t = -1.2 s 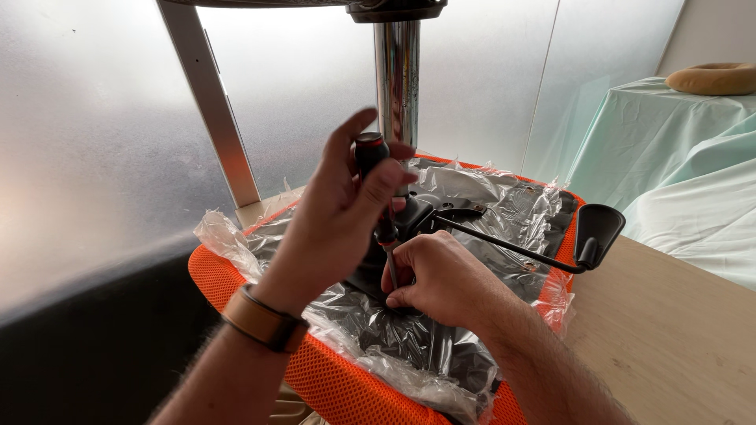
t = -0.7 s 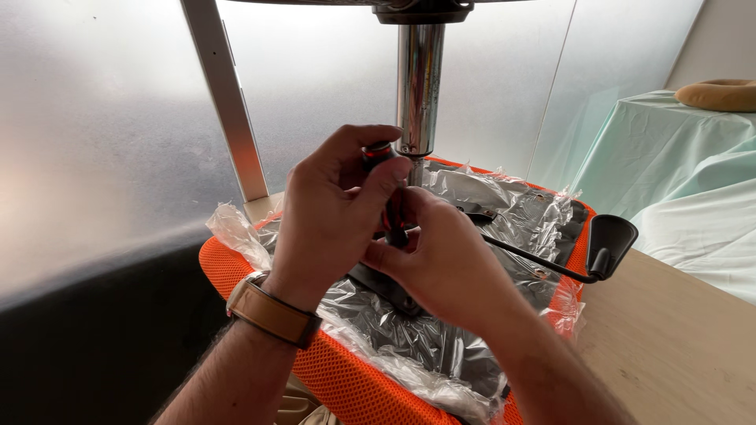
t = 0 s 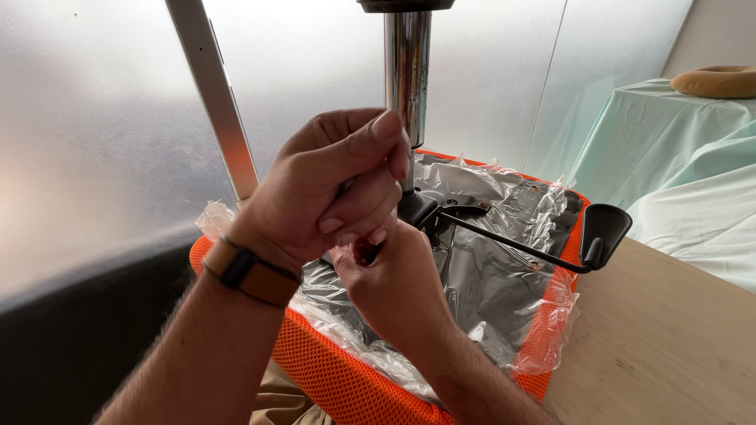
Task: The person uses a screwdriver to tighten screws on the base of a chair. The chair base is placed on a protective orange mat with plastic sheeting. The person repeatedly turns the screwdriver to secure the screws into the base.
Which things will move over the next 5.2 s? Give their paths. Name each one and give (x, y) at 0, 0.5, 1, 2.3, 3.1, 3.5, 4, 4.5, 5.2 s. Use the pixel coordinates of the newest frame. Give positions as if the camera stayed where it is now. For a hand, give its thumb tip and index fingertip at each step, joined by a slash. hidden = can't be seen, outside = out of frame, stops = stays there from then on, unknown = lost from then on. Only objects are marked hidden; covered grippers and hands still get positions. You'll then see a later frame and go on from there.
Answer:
black and red screwdriver: (372, 240) (387, 231) (400, 223) (399, 221) (395, 219) (381, 219) (380, 230) (381, 232) (399, 227)
left hand: (385, 100)/(400, 166) (366, 78)/(391, 133) (413, 160)/(433, 107) (396, 173)/(411, 134) (390, 165)/(412, 133) (400, 168)/(380, 131) (377, 162)/(408, 151) (382, 170)/(414, 135) (396, 177)/(426, 113)
right hand: (333, 246)/(358, 252) (320, 256)/(386, 193) (352, 232)/(359, 201) (361, 252)/(386, 236) (348, 253)/(385, 228) (327, 259)/(389, 189) (345, 258)/(378, 229) (328, 256)/(355, 226) (338, 235)/(351, 204)

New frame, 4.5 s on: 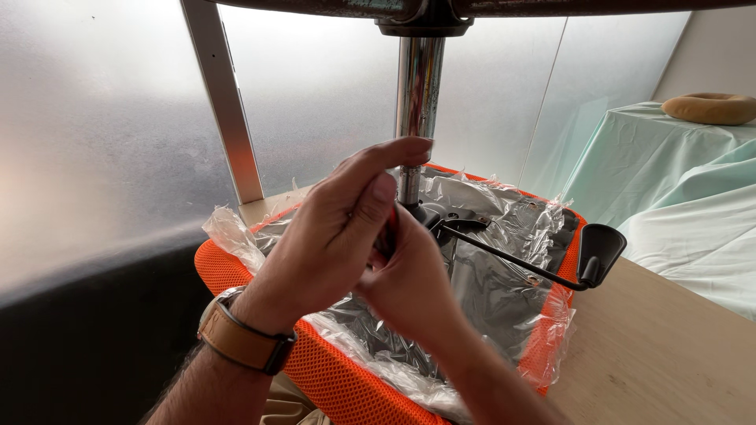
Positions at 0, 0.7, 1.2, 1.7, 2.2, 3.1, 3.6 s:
black and red screwdriver: (385, 238) (404, 234) (399, 238) (383, 238) (384, 227) (405, 244) (397, 235)
left hand: (390, 178)/(422, 144) (405, 186)/(436, 125) (402, 190)/(431, 120) (393, 182)/(409, 147) (388, 173)/(402, 140) (408, 203)/(437, 165) (387, 191)/(424, 142)
right hand: (331, 261)/(359, 231) (343, 240)/(356, 210) (353, 247)/(373, 220) (337, 262)/(384, 216) (326, 276)/(389, 200) (343, 243)/(370, 234) (349, 247)/(379, 234)

